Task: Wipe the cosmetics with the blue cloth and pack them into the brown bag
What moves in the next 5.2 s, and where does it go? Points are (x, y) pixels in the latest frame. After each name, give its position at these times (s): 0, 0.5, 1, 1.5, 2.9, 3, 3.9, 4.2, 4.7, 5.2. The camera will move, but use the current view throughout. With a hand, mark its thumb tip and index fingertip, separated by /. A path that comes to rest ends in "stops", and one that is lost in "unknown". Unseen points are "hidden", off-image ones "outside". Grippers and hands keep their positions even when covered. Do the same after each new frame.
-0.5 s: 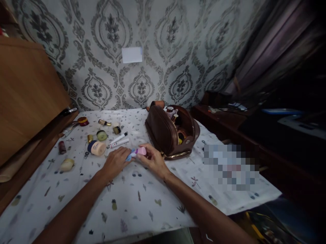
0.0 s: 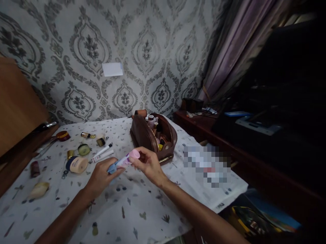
blue cloth: (113, 167) (163, 162) (165, 172) (164, 173) (156, 159) (157, 159) (116, 168) (104, 164) (91, 160) (108, 157)
pink tube with pink cap: (128, 159) (177, 126) (175, 132) (168, 144) stops
left hand: (124, 165)/(116, 171) (165, 164)/(160, 144) (158, 176)/(164, 157) (159, 175)/(165, 156) (154, 162)/(166, 151) (154, 162)/(166, 151) (111, 173)/(117, 161) (97, 168)/(105, 156) (86, 161)/(93, 150) (103, 161)/(108, 153)
right hand: (128, 158)/(130, 156) (185, 120)/(184, 120) (177, 128)/(179, 124) (168, 144)/(166, 143) (162, 177)/(164, 185) (162, 178)/(164, 186) (145, 180)/(149, 192) (115, 177)/(120, 186) (106, 177)/(111, 185) (112, 170)/(115, 177)

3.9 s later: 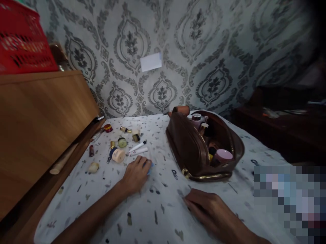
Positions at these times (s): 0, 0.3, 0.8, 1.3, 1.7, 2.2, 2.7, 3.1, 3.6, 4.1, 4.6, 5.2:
blue cloth: (149, 169) (138, 162) (127, 155) (142, 155) (139, 156) (143, 164) (147, 169) (141, 160) (111, 142) (111, 154) (106, 147) (120, 155)
slim white tube: (139, 151) (139, 151) (139, 151) (142, 155) (144, 159) (147, 164) (150, 165) (146, 157) (135, 150) stops
gold lipstick: (113, 144) (113, 144) (113, 144) (113, 144) (113, 144) (113, 144) (113, 144) (113, 144) hidden hidden hidden (124, 150)
left hand: (144, 172)/(151, 162) (131, 164)/(139, 153) (123, 156)/(129, 146) (137, 158)/(142, 151) (138, 156)/(140, 152) (145, 164)/(144, 161) (147, 169)/(148, 166) (140, 162)/(140, 157) (111, 146)/(113, 140) (109, 151)/(115, 146) (108, 146)/(108, 138) (123, 155)/(128, 148)
right hand: (185, 197)/(190, 213) (149, 181)/(153, 192) (139, 176)/(144, 186) (145, 171)/(148, 179) (147, 167)/(147, 169) (149, 167)/(148, 157) (147, 164)/(148, 164) (150, 161)/(151, 158) (148, 163)/(149, 162) (145, 166)/(147, 167) stops

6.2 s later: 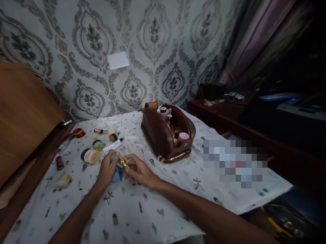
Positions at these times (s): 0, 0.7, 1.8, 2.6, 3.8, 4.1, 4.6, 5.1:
blue cloth: (116, 171) (117, 165) (119, 172) (118, 171) (122, 170) (125, 174) (132, 159) (168, 150)
gold lipstick: (123, 163) (127, 159) (127, 155) (125, 161) (124, 160) (131, 155) (144, 149) (193, 123)
left hand: (119, 152)/(117, 158) (121, 156)/(122, 162) (126, 159)/(124, 165) (119, 155)/(122, 155) (120, 156)/(123, 152) (133, 164)/(130, 153) (142, 157)/(141, 147) (170, 144)/(176, 135)
right hand: (123, 167)/(123, 161) (129, 158)/(127, 157) (125, 163)/(124, 159) (124, 170)/(125, 165) (125, 170)/(124, 165) (131, 157)/(131, 157) (150, 146)/(149, 144) (211, 120)/(207, 116)

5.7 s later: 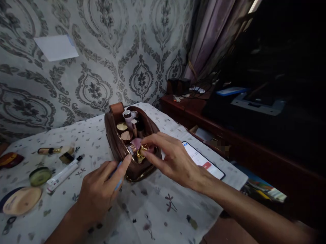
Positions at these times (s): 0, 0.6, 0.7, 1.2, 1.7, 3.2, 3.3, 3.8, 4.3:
blue cloth: (120, 178) (116, 170) (116, 170) (116, 171) (118, 172) hidden hidden (75, 153) (81, 167)
small round cream jar: (67, 151) (67, 151) (67, 151) (67, 151) (67, 151) hidden hidden (84, 152) (88, 164)
left hand: (120, 172)/(131, 156) (116, 173)/(130, 156) (117, 174)/(130, 157) (116, 177)/(131, 157) (122, 176)/(131, 155) (70, 148)/(66, 145) (71, 147)/(67, 144) (78, 143)/(81, 142) (89, 152)/(91, 154)
right hand: (143, 151)/(140, 146) (142, 159)/(146, 164) (144, 160)/(145, 163) (143, 153)/(137, 152) (133, 160)/(132, 155) (74, 205)/(69, 209) (78, 202)/(74, 206) (82, 198)/(79, 202) (90, 186)/(86, 190)

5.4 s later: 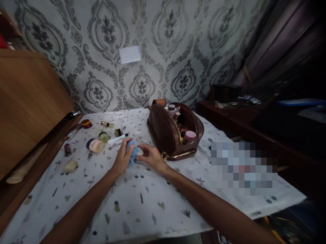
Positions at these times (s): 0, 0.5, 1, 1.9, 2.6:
blue cloth: (132, 152) (129, 163) (132, 158) (132, 153) (130, 146)
small round cream jar: (140, 152) (134, 158) (138, 149) (136, 151) (138, 150)
left hand: (133, 145)/(134, 141) (134, 143)/(132, 148) (137, 146)/(138, 146) (140, 152)/(137, 147) (133, 136)/(133, 138)
right hand: (135, 157)/(136, 149) (133, 164)/(134, 153) (136, 153)/(139, 145) (138, 149)/(138, 152) (134, 160)/(133, 143)

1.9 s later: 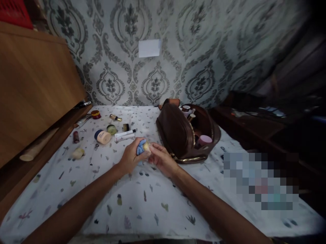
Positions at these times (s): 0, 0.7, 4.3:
blue cloth: (141, 148) (140, 141) (186, 135)
left hand: (149, 149)/(146, 143) (145, 132)/(144, 134) (193, 144)/(197, 133)
right hand: (149, 146)/(147, 149) (145, 156)/(143, 138) (187, 125)/(184, 126)

